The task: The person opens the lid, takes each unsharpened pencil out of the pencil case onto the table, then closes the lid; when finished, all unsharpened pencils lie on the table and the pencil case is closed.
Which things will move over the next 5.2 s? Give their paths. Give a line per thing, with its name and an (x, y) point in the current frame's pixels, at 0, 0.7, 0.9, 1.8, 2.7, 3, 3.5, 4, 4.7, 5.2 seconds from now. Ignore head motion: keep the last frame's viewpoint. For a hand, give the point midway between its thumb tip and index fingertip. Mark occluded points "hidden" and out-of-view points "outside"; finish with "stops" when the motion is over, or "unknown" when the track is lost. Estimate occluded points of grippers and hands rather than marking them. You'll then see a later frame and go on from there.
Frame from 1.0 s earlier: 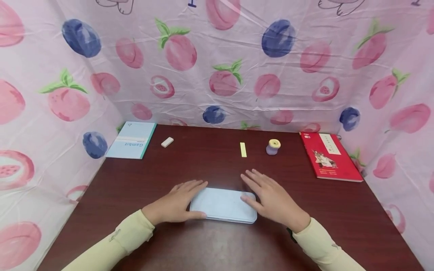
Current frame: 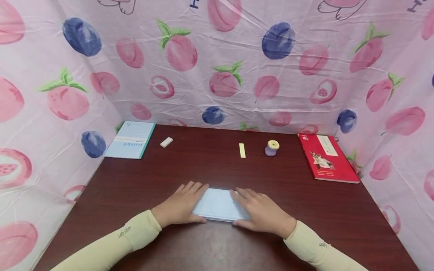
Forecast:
light blue pencil case: (221, 205) (219, 200) (218, 200) (218, 199) (218, 198) (218, 198) (218, 195) (218, 189) stops
left hand: (212, 202) (208, 199) (208, 199) (208, 199) (208, 198) (207, 195) (199, 186) (199, 184) (200, 187) (202, 192)
right hand: (236, 207) (231, 202) (231, 202) (232, 201) (233, 199) (234, 197) (241, 180) (243, 166) (240, 171) (240, 171)

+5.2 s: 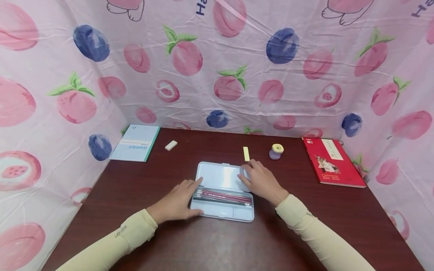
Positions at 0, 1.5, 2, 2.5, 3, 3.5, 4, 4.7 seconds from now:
pink unsharpened pencil: (223, 196) (223, 196) (223, 195) (223, 194) (225, 192) (232, 192) (240, 193) (252, 194)
right hand: (244, 174) (251, 201) (249, 201) (251, 200) (253, 197) (261, 198) (269, 200) (281, 201)

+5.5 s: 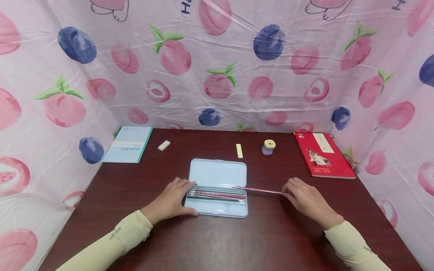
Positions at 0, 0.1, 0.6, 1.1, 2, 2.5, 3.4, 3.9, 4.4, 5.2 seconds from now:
pink unsharpened pencil: (260, 190) (261, 191) (272, 193) (276, 193) (271, 194) (278, 198) stops
right hand: (287, 197) (289, 197) (299, 199) (302, 199) (295, 196) (270, 193) (245, 197) stops

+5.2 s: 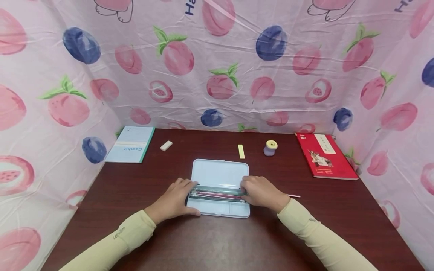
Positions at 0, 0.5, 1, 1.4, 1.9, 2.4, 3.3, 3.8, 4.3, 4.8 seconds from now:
green unsharpened pencil: (219, 190) (219, 190) (220, 190) (222, 190) (229, 191) (236, 191) (248, 192) (256, 194) (264, 195) (271, 198)
right hand: (247, 197) (247, 196) (248, 195) (252, 195) (259, 196) (266, 197) (277, 199) (285, 200) (293, 202) (300, 205)

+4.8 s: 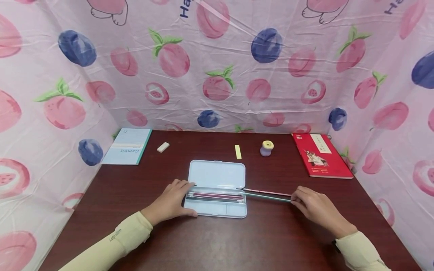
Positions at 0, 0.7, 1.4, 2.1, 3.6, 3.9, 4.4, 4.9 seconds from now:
green unsharpened pencil: (267, 197) (273, 196) (277, 202) (275, 202) hidden (294, 204) stops
right hand: (296, 204) (303, 204) (307, 208) (303, 208) (250, 197) (242, 199) stops

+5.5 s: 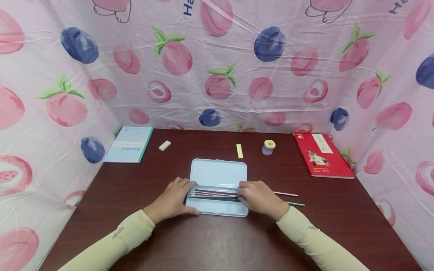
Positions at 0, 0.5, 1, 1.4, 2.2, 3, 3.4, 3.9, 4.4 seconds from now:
black unsharpened pencil: (217, 196) (217, 196) (220, 196) (225, 196) (235, 197) (244, 197) (250, 197) (257, 198) (264, 200)
right hand: (242, 198) (244, 197) (247, 196) (254, 198) (265, 201) (273, 204) (279, 205) (285, 207) (293, 209)

